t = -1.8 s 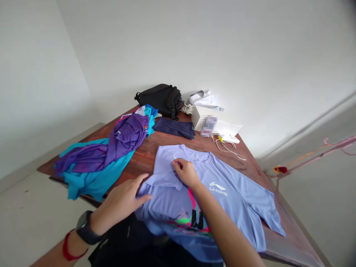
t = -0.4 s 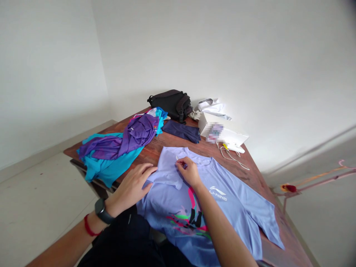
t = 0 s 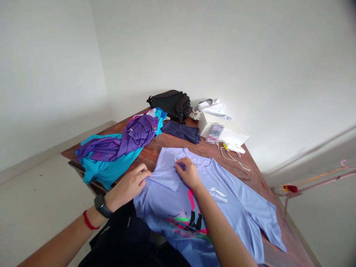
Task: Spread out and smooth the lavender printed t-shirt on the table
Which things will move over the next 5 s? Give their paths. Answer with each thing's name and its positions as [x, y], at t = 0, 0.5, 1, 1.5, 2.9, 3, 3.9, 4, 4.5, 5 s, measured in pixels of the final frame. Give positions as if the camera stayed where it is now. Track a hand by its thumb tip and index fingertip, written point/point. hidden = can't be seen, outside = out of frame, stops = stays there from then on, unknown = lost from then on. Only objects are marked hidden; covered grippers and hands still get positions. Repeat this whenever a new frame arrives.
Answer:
lavender printed t-shirt: [206, 206] [206, 206] [201, 203] [199, 200] [192, 197] [192, 197] [191, 196] [192, 197] [190, 196] [196, 199]
left hand: [143, 178]/[152, 178] [151, 178]/[152, 175] [142, 173]/[147, 171] [139, 188]/[149, 182] [147, 173]/[153, 168] [145, 174]/[150, 169] [138, 157]/[150, 157] [137, 154]/[149, 155] [136, 147]/[151, 151] [158, 181]/[168, 185]
right hand: [176, 166]/[175, 164] [173, 169]/[171, 164] [172, 159]/[174, 154] [162, 152]/[167, 153] [159, 151]/[159, 145] [158, 151]/[159, 145] [160, 153]/[158, 146] [159, 150]/[158, 145] [160, 143]/[158, 145] [177, 158]/[175, 156]

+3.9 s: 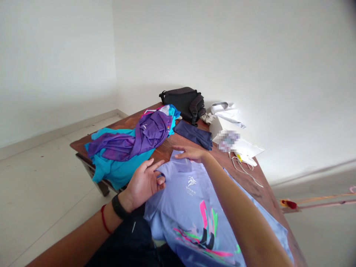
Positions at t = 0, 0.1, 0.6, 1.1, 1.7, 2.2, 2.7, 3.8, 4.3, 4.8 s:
lavender printed t-shirt: [210, 214] [212, 214] [212, 215] [217, 218] [218, 219] [217, 221] [220, 222] [225, 229] stops
left hand: [155, 161]/[166, 161] [153, 157]/[164, 158] [156, 150]/[170, 156] [183, 197]/[191, 200] [159, 187]/[172, 182] [161, 191]/[173, 184] [164, 204]/[171, 199] [156, 217]/[146, 226] [161, 235]/[160, 239] [165, 249]/[159, 250]
right hand: [175, 158]/[171, 148] [175, 155]/[172, 147] [177, 147]/[173, 148] [196, 168]/[192, 163] [197, 175]/[193, 173] [197, 183]/[196, 177] [201, 176]/[200, 172] [182, 213]/[179, 200] [195, 195]/[190, 191] [192, 199]/[188, 195]

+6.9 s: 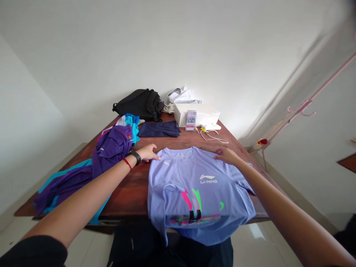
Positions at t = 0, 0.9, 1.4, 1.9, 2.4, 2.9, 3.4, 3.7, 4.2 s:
lavender printed t-shirt: [197, 193] [191, 180] [186, 176] [189, 180] [189, 181] [190, 181] [189, 182] [192, 181] [193, 180]
left hand: [161, 159]/[157, 148] [158, 134]/[159, 131] [138, 202]/[133, 221] [157, 231]/[156, 220] [158, 244]/[158, 229] [151, 244]/[155, 240] [146, 263]/[149, 247] [159, 261]/[155, 236] [158, 232]/[156, 226]
right hand: [214, 157]/[216, 154] [208, 135]/[207, 133] [161, 182]/[164, 184] [153, 209]/[151, 204] [151, 203]/[148, 207] [153, 194]/[153, 189] [157, 264]/[161, 256] [161, 251]/[163, 230] [162, 240]/[166, 227]

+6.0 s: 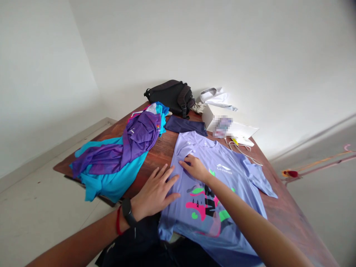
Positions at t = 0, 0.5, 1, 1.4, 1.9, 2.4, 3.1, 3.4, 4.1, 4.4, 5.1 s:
left hand: [178, 196]/[181, 178] [178, 143]/[176, 141] [179, 148]/[183, 145] [180, 153]/[182, 145] [179, 151]/[182, 145] [179, 151]/[182, 145] [181, 159]/[179, 158] [182, 159]/[178, 158] [179, 159]/[177, 157] [179, 158]/[175, 156] [176, 162]/[179, 159]
right hand: [180, 161]/[186, 169] [174, 159]/[180, 159] [178, 157]/[181, 161] [190, 148]/[195, 148] [189, 154]/[190, 149] [191, 164]/[191, 161] [188, 167]/[190, 173] [189, 170]/[190, 168] [189, 169]/[190, 170] [190, 168]/[192, 166] [191, 173]/[192, 174]

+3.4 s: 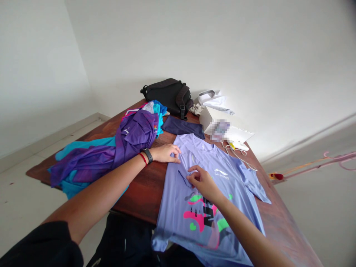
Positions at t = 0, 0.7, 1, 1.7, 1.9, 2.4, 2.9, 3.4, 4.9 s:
left hand: [180, 163]/[175, 162] [177, 164]/[175, 161] [176, 162]/[173, 160] [174, 166]/[177, 163] [170, 162]/[174, 166] [178, 159]/[182, 156] [171, 176]/[181, 155] [171, 175]/[180, 152] [243, 226]/[242, 203]
right hand: [187, 176]/[188, 173] [187, 175]/[189, 176] [189, 173]/[190, 171] [190, 179]/[191, 180] [195, 181]/[189, 180] [193, 188]/[186, 185] [186, 198]/[181, 175] [177, 172]/[179, 156] [273, 199]/[267, 195]

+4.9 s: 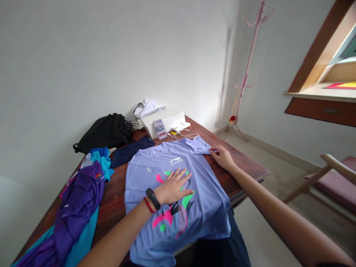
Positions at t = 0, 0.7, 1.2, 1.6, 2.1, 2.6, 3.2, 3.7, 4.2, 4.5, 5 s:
left hand: [194, 194]/[192, 175] [195, 194]/[194, 176] [212, 152]/[208, 145] [208, 146]/[204, 143] [176, 138]/[175, 139] [178, 146]/[175, 144] [191, 131]/[190, 132] [194, 133]/[193, 132] [206, 165]/[206, 151] [206, 176]/[205, 160] [227, 192]/[228, 188]
right hand: [211, 151]/[209, 151] [222, 195]/[229, 200] [226, 203]/[226, 208] [225, 205]/[227, 213] [227, 213]/[233, 217] [225, 219]/[228, 221] [230, 216]/[234, 219] [231, 222]/[232, 228] [226, 217]/[230, 222] [235, 211]/[244, 225] [234, 232]/[238, 238]

